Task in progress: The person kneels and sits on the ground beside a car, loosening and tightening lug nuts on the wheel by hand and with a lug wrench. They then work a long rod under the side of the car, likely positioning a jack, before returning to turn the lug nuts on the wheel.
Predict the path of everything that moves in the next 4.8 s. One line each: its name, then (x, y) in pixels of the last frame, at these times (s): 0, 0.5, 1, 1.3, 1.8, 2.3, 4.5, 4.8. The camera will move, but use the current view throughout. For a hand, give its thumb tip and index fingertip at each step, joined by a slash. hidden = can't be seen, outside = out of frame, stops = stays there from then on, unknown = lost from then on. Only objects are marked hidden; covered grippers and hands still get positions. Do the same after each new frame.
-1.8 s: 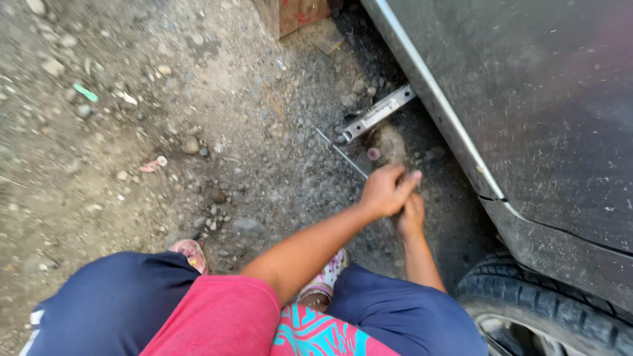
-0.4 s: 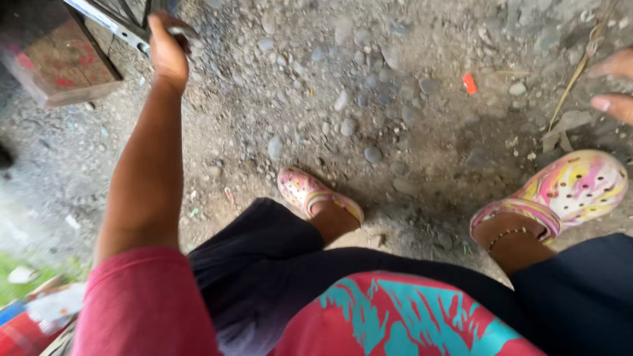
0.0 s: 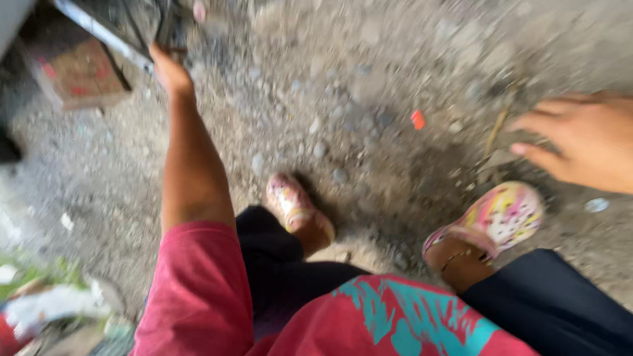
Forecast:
metal jack crank rod: (168, 44) outside hidden hidden hidden hidden hidden hidden
left hand: (136, 29)/(162, 24) outside/(144, 11) outside unknown
right hand: (520, 153)/(517, 131) (517, 80)/(521, 66) unknown

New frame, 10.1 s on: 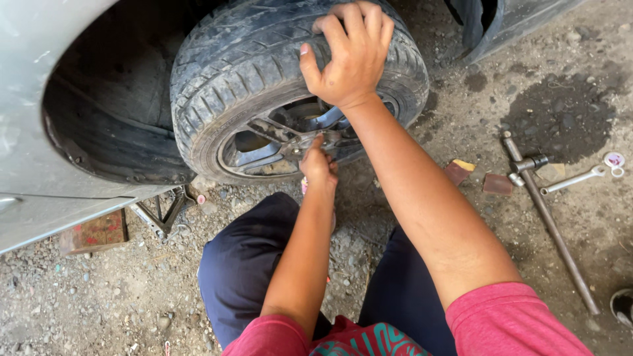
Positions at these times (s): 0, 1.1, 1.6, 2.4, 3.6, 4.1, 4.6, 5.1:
left hand: (317, 133)/(320, 142) (293, 137)/(302, 142) (296, 139)/(294, 142) (295, 137)/(295, 142) (297, 140)/(298, 142) stops
right hand: (304, 46)/(318, 30) (241, 130)/(216, 68) (244, 123)/(226, 64) stops

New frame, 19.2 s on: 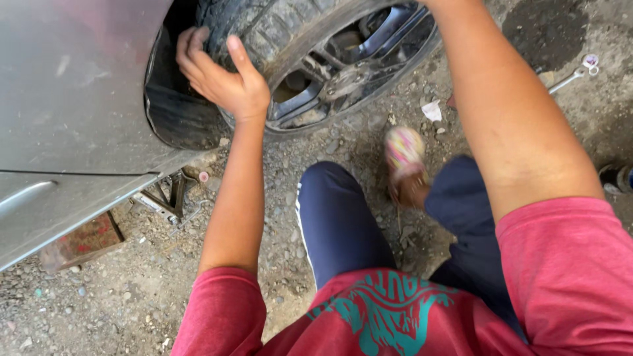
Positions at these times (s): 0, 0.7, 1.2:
car wheel with tire: (326, 54) (323, 34) (333, 41)
left hand: (234, 37)/(206, 29) (251, 34)/(202, 22) (296, 49)/(222, 22)

